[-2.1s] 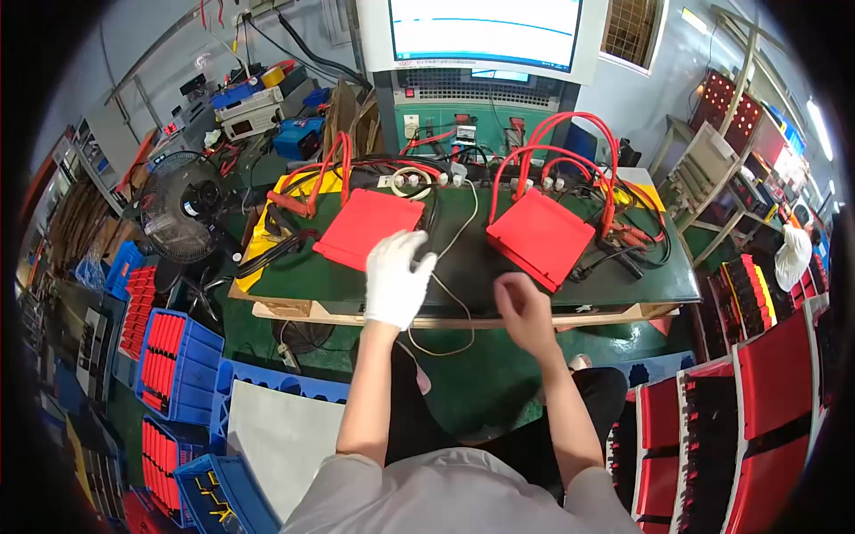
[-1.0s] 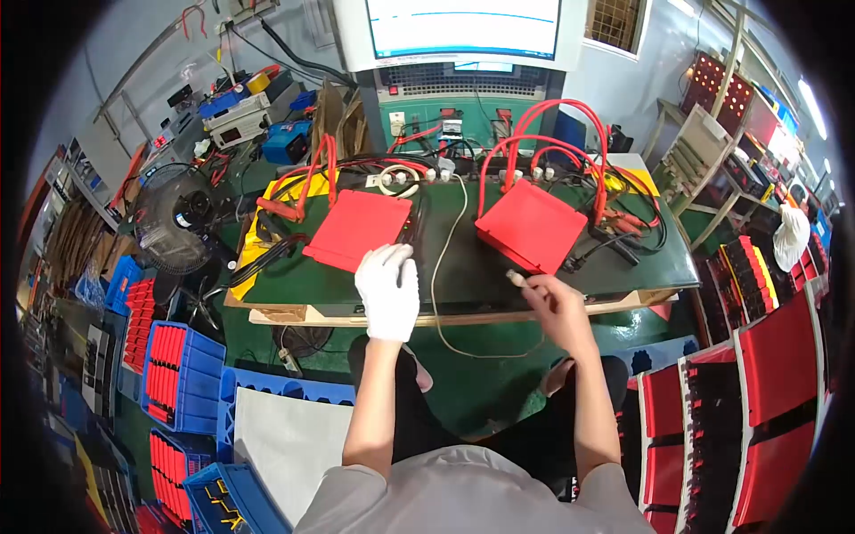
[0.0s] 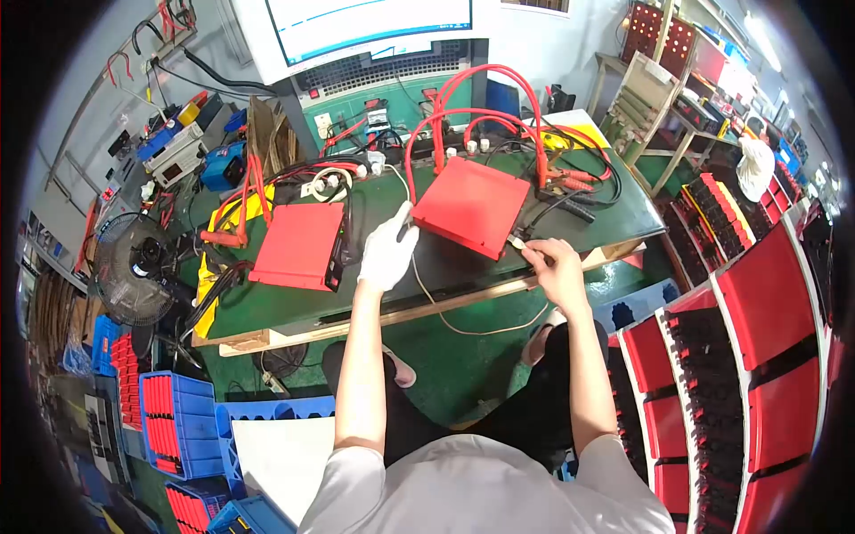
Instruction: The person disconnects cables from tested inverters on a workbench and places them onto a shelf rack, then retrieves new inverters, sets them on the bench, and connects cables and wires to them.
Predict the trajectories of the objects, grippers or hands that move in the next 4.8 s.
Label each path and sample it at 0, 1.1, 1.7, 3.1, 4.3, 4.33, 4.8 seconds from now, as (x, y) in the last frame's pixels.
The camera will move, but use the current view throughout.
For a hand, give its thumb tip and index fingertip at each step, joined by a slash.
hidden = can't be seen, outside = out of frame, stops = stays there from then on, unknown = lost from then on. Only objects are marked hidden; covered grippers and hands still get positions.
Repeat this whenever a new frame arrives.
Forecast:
left hand: (416, 232)/(407, 205) (405, 228)/(405, 217) stops
right hand: (528, 252)/(530, 247) (454, 399)/(451, 395) (472, 383)/(475, 381) (475, 385)/(480, 384) stops

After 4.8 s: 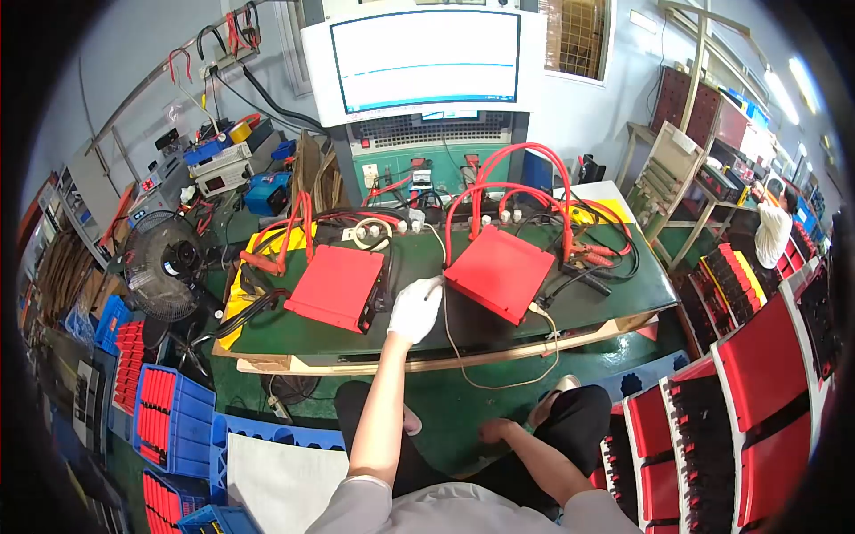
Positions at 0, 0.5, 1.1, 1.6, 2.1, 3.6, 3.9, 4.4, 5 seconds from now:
left hand: (438, 288)/(440, 280) (438, 289)/(440, 280) (438, 288)/(440, 282) (438, 288)/(439, 281) (438, 288)/(439, 282) (440, 287)/(440, 278) (453, 305)/(432, 303) (430, 282)/(424, 283) (434, 303)/(437, 294)
right hand: (482, 441)/(488, 441) (483, 440)/(487, 439) (481, 441)/(484, 440) (480, 438)/(483, 438) (540, 360)/(539, 368) (555, 345)/(557, 356) (552, 350)/(555, 359) stops

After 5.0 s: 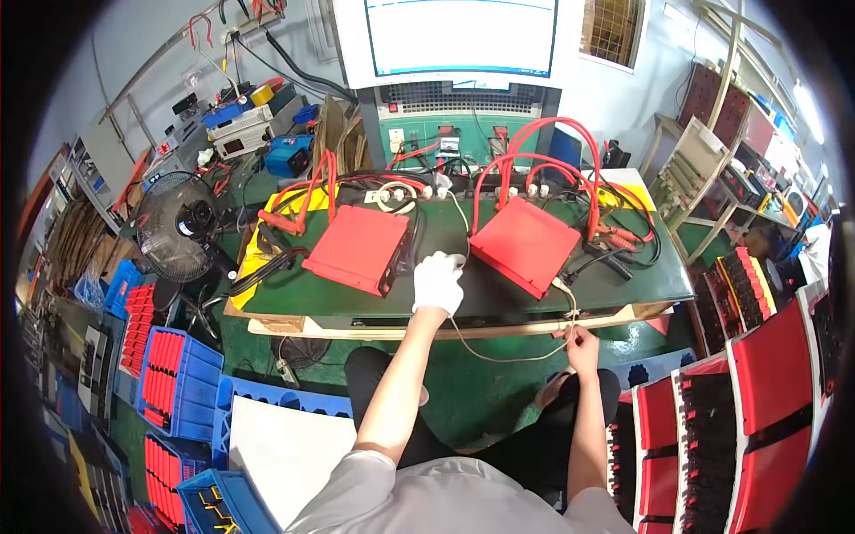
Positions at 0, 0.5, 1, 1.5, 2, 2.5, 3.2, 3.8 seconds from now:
red inverter: (358, 250) (358, 250) (358, 250) (361, 250) (362, 251) (371, 262) (376, 266) (376, 266)
red cables with clamp: (325, 163) (325, 163) (325, 163) (325, 163) (325, 163) (325, 163) (305, 174) (300, 174)
left hand: (457, 271)/(461, 262) (457, 268)/(458, 254) (370, 293)/(376, 288) (305, 264)/(300, 254) (306, 266)/(304, 256) (316, 288)/(319, 293) (324, 250)/(322, 246) (324, 253)/(324, 248)
right hand: (570, 331)/(570, 339) (568, 330)/(568, 340) (605, 331)/(598, 351) (406, 261)/(415, 246) (427, 247)/(435, 228) (379, 299)/(398, 309) (333, 502)/(388, 492) (333, 512)/(402, 505)

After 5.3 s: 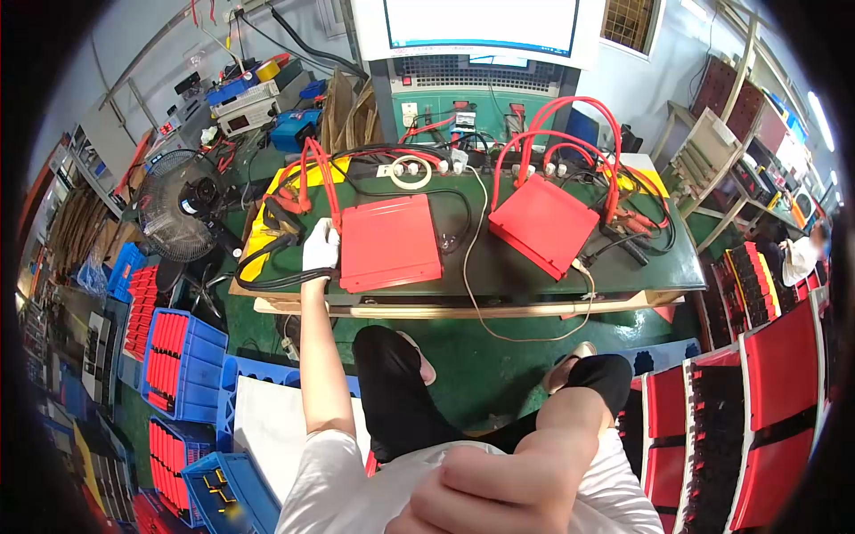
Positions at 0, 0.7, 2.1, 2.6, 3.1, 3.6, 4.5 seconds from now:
red cables with clamp: (311, 147) (312, 144) (362, 157) stops
left hand: (333, 230)/(334, 223) (327, 223)/(329, 222) (316, 225)/(319, 218) (320, 226)/(324, 221) (315, 235)/(321, 228) (314, 273)/(312, 266) (359, 290)/(344, 278)
right hand: (370, 529)/(452, 515) (366, 531)/(446, 514) (380, 527)/(464, 512) (378, 526)/(458, 515) (350, 337)/(378, 342) (384, 297)/(383, 274) (400, 299)/(392, 284)

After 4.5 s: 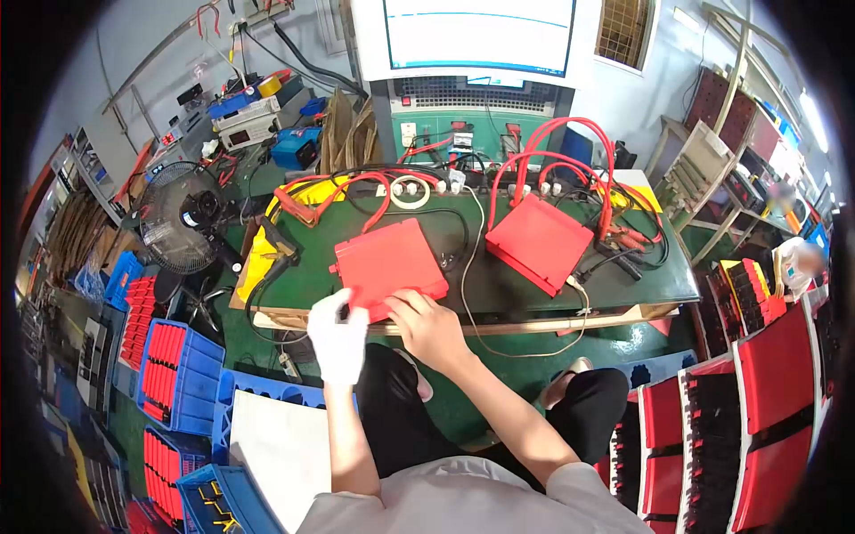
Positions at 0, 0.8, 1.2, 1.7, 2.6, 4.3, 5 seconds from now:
red inverter: (389, 268) (394, 309) (454, 315) hidden hidden hidden hidden
white glove: hidden hidden hidden hidden hidden (544, 420) (536, 403)
left hand: (360, 306)/(346, 295) (312, 312)/(318, 309) (381, 295)/(403, 282) (420, 241)/(436, 249) (424, 242)/(434, 254) (542, 436)/(564, 399) (437, 518)/outside
right hand: (401, 315)/(392, 301) (483, 300)/(482, 280) (541, 356)/(531, 345) unknown

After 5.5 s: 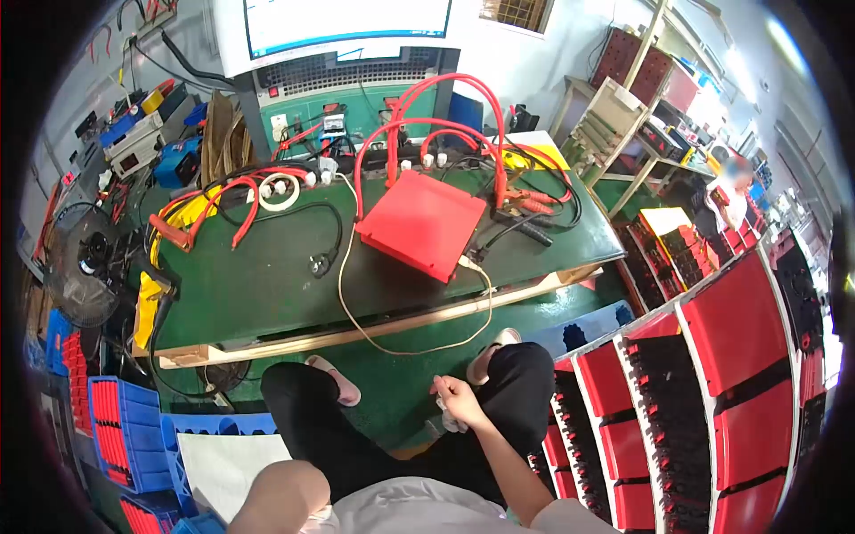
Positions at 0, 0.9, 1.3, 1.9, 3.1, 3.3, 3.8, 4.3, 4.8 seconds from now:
white glove: (452, 418) (439, 422) (435, 420) (430, 426) hidden hidden (516, 381) (544, 394) (553, 391)
right hand: (436, 379)/(434, 393) (426, 393)/(428, 406) (423, 396)/(426, 408) (420, 406)/(425, 408) (422, 410)/(429, 411) (421, 419)/(425, 412) (582, 410)/(552, 421) (629, 435)/(619, 460) (673, 415)/(667, 438)

